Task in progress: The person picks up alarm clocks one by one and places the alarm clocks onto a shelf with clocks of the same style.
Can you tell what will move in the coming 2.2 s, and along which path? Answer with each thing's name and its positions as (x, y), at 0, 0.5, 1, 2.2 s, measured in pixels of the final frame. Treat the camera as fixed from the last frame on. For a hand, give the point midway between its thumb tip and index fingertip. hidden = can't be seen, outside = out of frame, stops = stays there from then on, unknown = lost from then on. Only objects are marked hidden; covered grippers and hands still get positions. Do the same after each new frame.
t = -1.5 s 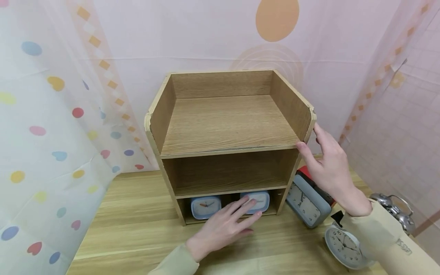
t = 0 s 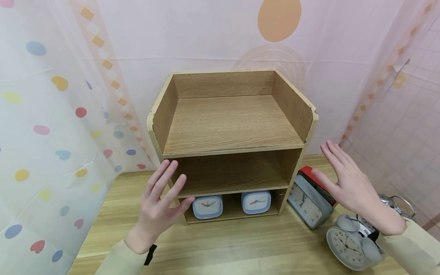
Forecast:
left hand: (182, 184) (154, 164) (136, 140) (148, 114)
right hand: (305, 157) (303, 162) (299, 177) (296, 182)

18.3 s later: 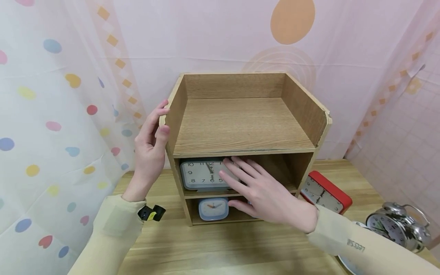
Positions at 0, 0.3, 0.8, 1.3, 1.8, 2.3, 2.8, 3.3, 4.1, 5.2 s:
right hand: (214, 187) (225, 191) (245, 188) (276, 168) (312, 151) (316, 151) (314, 160) (310, 168) (307, 180) (318, 193)

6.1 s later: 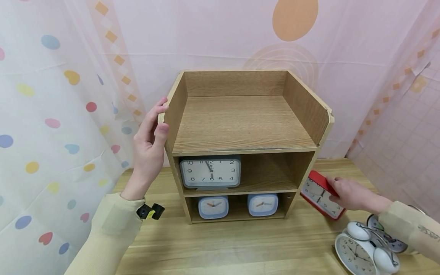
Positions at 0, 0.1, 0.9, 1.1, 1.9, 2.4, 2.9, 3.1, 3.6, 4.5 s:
red rectangular alarm clock: (324, 195) (325, 195) (333, 186) (336, 183) (349, 185) (350, 192) (347, 197) (340, 204) (322, 203) (296, 192)
right hand: (317, 191) (316, 191) (323, 176) (325, 175) (337, 176) (339, 183) (337, 190) (328, 195) (308, 193) (290, 183)

